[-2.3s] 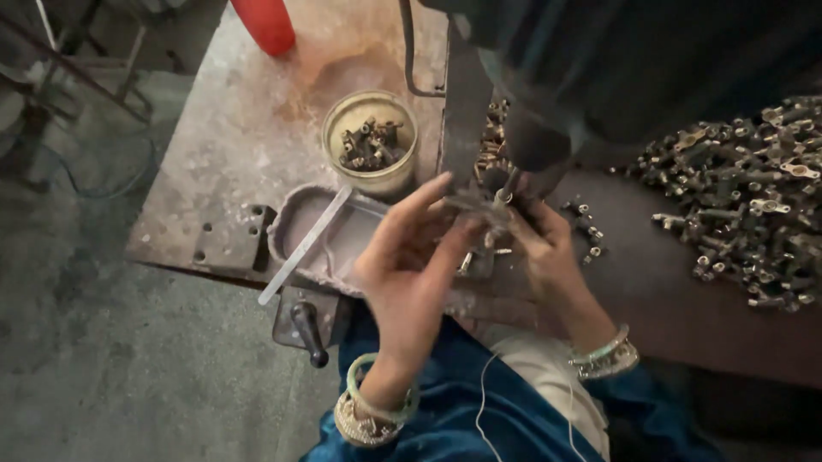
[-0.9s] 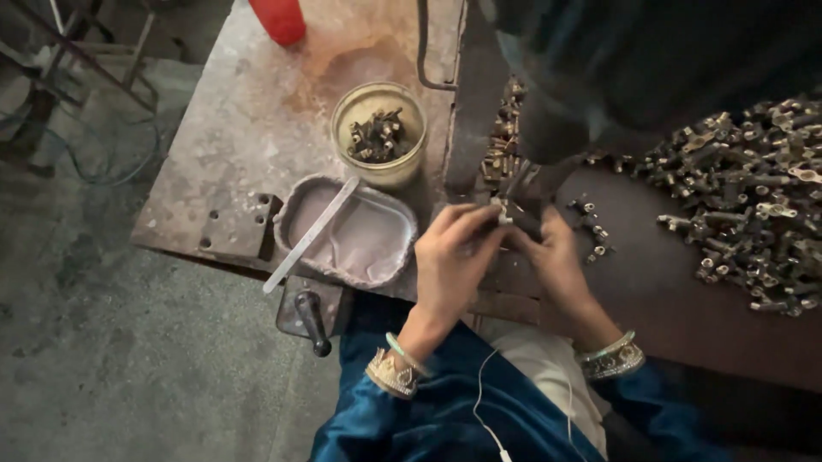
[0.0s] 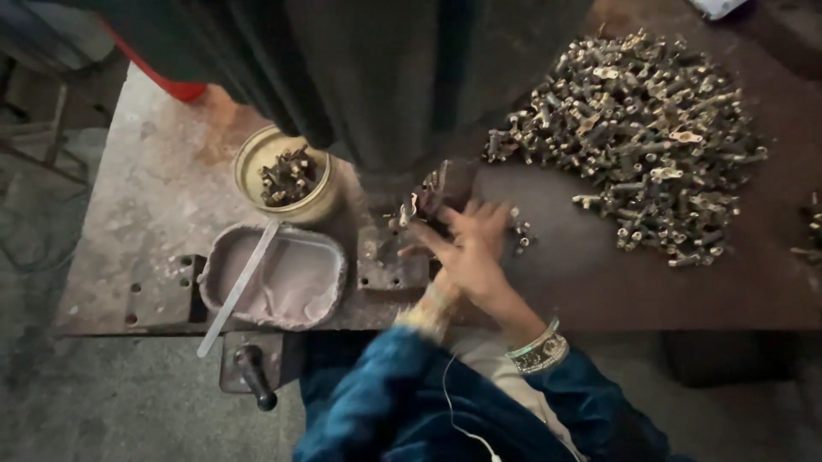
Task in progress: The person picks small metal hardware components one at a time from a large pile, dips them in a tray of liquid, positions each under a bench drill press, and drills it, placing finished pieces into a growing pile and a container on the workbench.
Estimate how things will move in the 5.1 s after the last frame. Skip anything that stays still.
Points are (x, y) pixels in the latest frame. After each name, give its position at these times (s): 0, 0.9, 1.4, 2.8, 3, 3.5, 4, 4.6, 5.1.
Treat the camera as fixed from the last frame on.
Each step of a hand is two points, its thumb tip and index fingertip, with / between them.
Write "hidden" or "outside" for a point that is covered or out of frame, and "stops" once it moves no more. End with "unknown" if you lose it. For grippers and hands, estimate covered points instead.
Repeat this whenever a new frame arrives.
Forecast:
dark handheld holding tool: (435, 209) (440, 205) (448, 227) (439, 234) (439, 230) (440, 233) (444, 235) (448, 259) (411, 258)
small brass valve body: (410, 209) (411, 211) (410, 225) (395, 235) (395, 234) (400, 227) (404, 229) (409, 256) (342, 266)
small brass valve body: hidden hidden (395, 278) (395, 278) (395, 278) (395, 278) (395, 278) (395, 278) (409, 250)
left hand: (477, 225)/(464, 214) (424, 275)/(425, 246) (357, 322)/(369, 304) (382, 275)/(367, 259) (388, 269)/(381, 249) (383, 297)/(373, 273) (378, 302)/(369, 276) (381, 276)/(385, 249) (364, 266)/(356, 248)
right hand: (417, 230)/(412, 206) (428, 221)/(410, 205) (428, 233)/(419, 223) (423, 229)/(412, 222) (424, 227)/(414, 218) (426, 233)/(415, 224) (429, 233)/(419, 224) (435, 262)/(426, 246) (420, 284)/(412, 255)

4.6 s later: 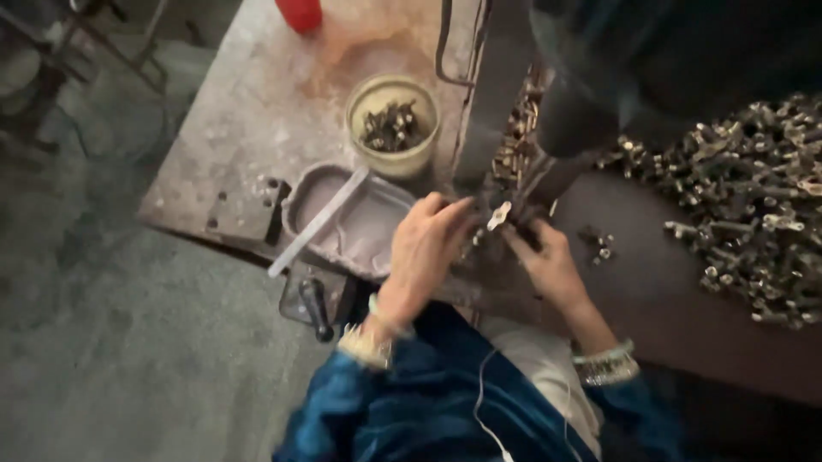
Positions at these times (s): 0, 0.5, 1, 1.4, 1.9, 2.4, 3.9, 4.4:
dark handheld holding tool: (524, 232) (489, 221) (547, 206) (530, 173) (532, 183) (543, 177) (544, 201) (541, 201)
small brass valve body: (498, 216) (449, 202) hidden hidden hidden hidden hidden hidden
small brass valve body: (477, 239) (503, 211) (535, 179) (511, 164) (513, 180) (522, 171) (523, 180) (519, 182)
small brass valve body: hidden hidden hidden hidden (526, 268) hidden (472, 250) (472, 250)
small brass pin: hidden hidden hidden hidden hidden hidden (395, 251) (449, 260)
left hand: (459, 230)/(469, 205) (450, 214)/(447, 194) (513, 200)/(511, 175) (530, 256)/(542, 237) (530, 285)/(526, 275) (496, 280)/(524, 246) (384, 254)/(392, 246) (439, 274)/(439, 262)
right hand: (510, 232)/(504, 215) (490, 249)/(491, 218) (534, 202)/(530, 182) (511, 186)/(505, 164) (516, 196)/(503, 181) (524, 192)/(510, 176) (525, 196)/(515, 188) (524, 195)/(514, 181)

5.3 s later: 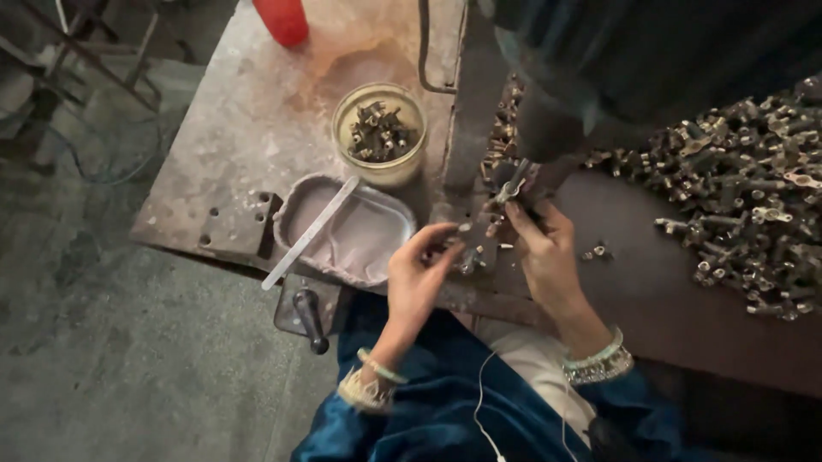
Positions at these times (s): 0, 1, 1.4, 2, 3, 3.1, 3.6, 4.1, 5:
dark handheld holding tool: (528, 209) (520, 247) (483, 250) (531, 214) (529, 177) (526, 188) (528, 187) (539, 200) (534, 210)
small brass valve body: (510, 187) (494, 237) (407, 193) hidden hidden hidden hidden hidden hidden
small brass valve body: (475, 255) (475, 255) (489, 233) (511, 199) (511, 175) (507, 186) (510, 180) (515, 183) (509, 191)
left hand: (460, 251)/(456, 228) (466, 251)/(467, 225) (417, 202)/(405, 174) (491, 228)/(489, 198) (483, 279)/(512, 244) (474, 273)/(502, 243) (512, 258)/(509, 246) (378, 257)/(383, 246) (455, 273)/(450, 264)
right hand: (515, 205)/(507, 189) (503, 252)/(496, 238) (489, 283)/(481, 264) (519, 212)/(513, 198) (512, 196)/(493, 177) (514, 198)/(497, 178) (512, 203)/(498, 189) (518, 202)/(514, 189) (514, 204)/(507, 193)

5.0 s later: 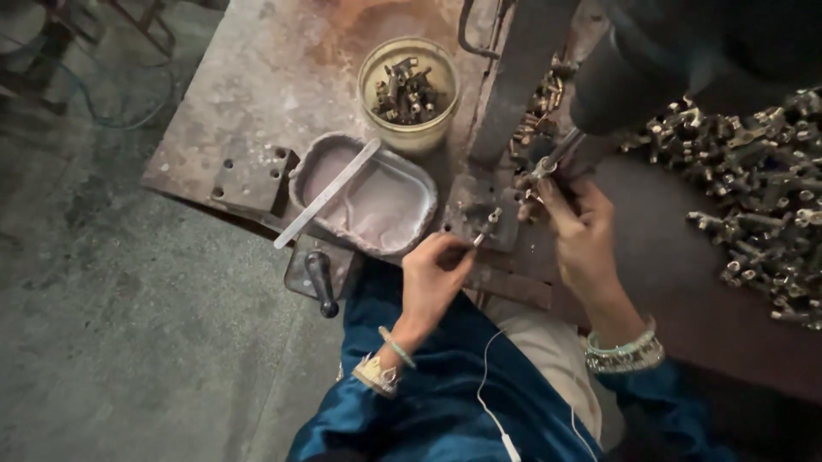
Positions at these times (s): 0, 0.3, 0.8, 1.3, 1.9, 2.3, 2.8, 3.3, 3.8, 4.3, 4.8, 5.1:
dark handheld holding tool: (565, 190) (566, 184) (556, 194) (560, 192) (539, 218) (506, 221) (556, 196) (548, 173) (542, 160) (553, 163) stops
small brass valve body: (543, 167) (544, 166) (536, 177) (540, 171) (511, 202) (446, 185) hidden hidden hidden hidden hidden hidden
small brass valve body: (491, 221) (491, 221) (491, 221) (491, 221) (491, 221) (514, 197) (546, 165) (530, 162) (524, 146) (529, 155) (530, 161) (530, 162)
left hand: (471, 250)/(467, 241) (475, 230)/(468, 218) (474, 223)/(468, 199) (473, 234)/(464, 205) (482, 211)/(489, 184) (457, 196)/(449, 168) (529, 184)/(516, 147) (534, 171)/(575, 140) (579, 223)/(579, 203) (500, 258)/(529, 230) (510, 259)/(538, 234) (502, 263)/(539, 233)
right hand: (545, 182)/(537, 169) (544, 183)/(537, 168) (538, 187)/(529, 175) (541, 191)/(531, 176) (524, 219)/(518, 206) (516, 245)/(514, 222) (541, 191)/(539, 172) (524, 183)/(518, 176) (522, 169)/(523, 157) (533, 180)/(515, 161) (534, 179)/(515, 150) (535, 178)/(515, 159)

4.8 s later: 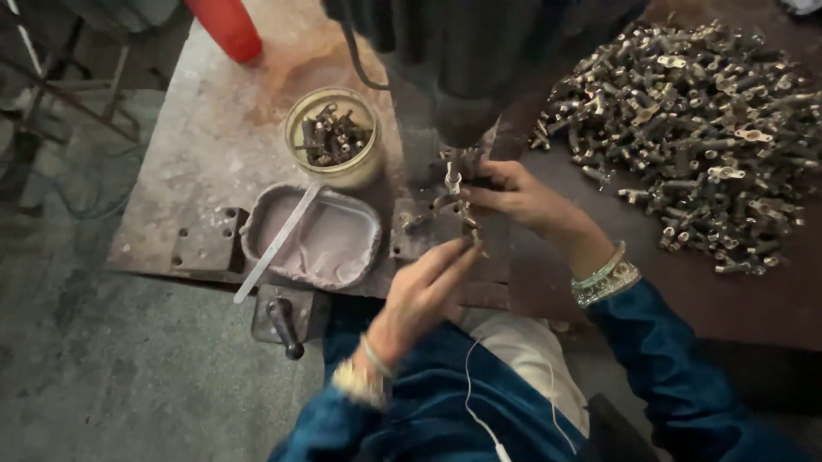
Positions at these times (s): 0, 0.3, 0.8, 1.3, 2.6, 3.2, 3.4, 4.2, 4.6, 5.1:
dark handheld holding tool: (478, 177) (477, 179) (480, 173) (481, 173) (492, 198) (486, 203) (487, 204) (487, 205) (488, 203) (488, 234)
small brass valve body: (452, 177) (453, 178) (455, 170) (456, 169) (465, 180) (460, 185) (460, 184) (461, 191) (462, 190) (462, 228)
small brass valve body: hidden hidden hidden (459, 254) (445, 232) stops
small brass pin: hidden hidden hidden hidden hidden (362, 264) (395, 255) hidden hidden hidden
left hand: (456, 270)/(473, 242) (451, 276)/(475, 241) (453, 271)/(473, 235) (453, 250)/(466, 235) (383, 278)/(394, 261) (351, 267)/(353, 254) (389, 273)/(391, 262) (417, 248)/(419, 222) (410, 237)/(399, 203) (421, 240)/(419, 217)
right hand: (463, 193)/(443, 170) (463, 192)/(445, 178) (465, 187)/(447, 168) (467, 184)/(449, 171) (469, 201)/(461, 190) (466, 201)/(458, 189) (467, 199)/(460, 188) (467, 206)/(458, 194) (472, 206)/(464, 192) (471, 248)/(464, 230)

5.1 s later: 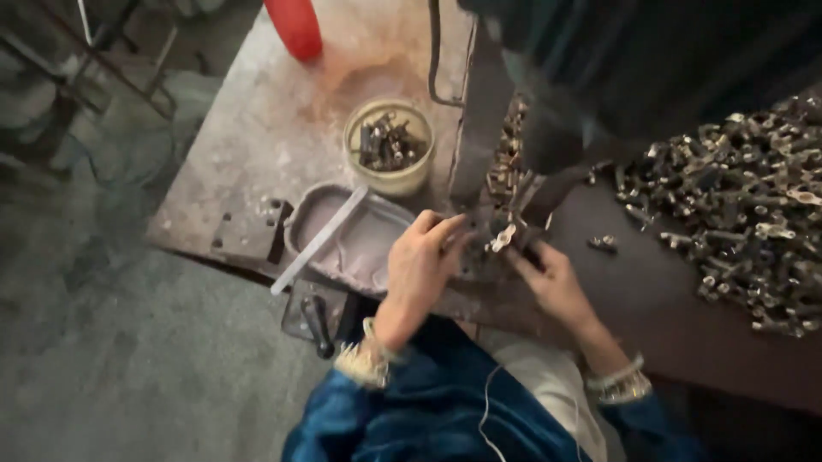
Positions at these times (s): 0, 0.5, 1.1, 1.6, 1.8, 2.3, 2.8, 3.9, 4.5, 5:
dark handheld holding tool: (527, 246) (513, 275) (502, 292) (498, 306) (517, 292) outside (747, 282) (798, 292) (696, 246) (719, 256)
bunch of brass valve bodies: hidden hidden hidden hidden hidden (752, 286) (682, 275) (640, 256) (634, 245) (626, 246)
left hand: (465, 244)/(467, 221) (426, 242)/(421, 222) (469, 460)/(469, 448) (539, 421)/(544, 449) (571, 374)/(573, 420) (594, 378)/(576, 416) (663, 341)/(662, 249) (652, 310)/(619, 229) (637, 313)/(618, 236) (616, 325)/(608, 262)
right hand: (508, 258)/(502, 240) (504, 294)/(499, 276) (488, 307)/(487, 291) (483, 319)/(480, 305) (502, 308)/(500, 295) outside (726, 266)/(748, 270) (777, 265)/(811, 279) (685, 244)/(695, 239) (703, 251)/(725, 239)

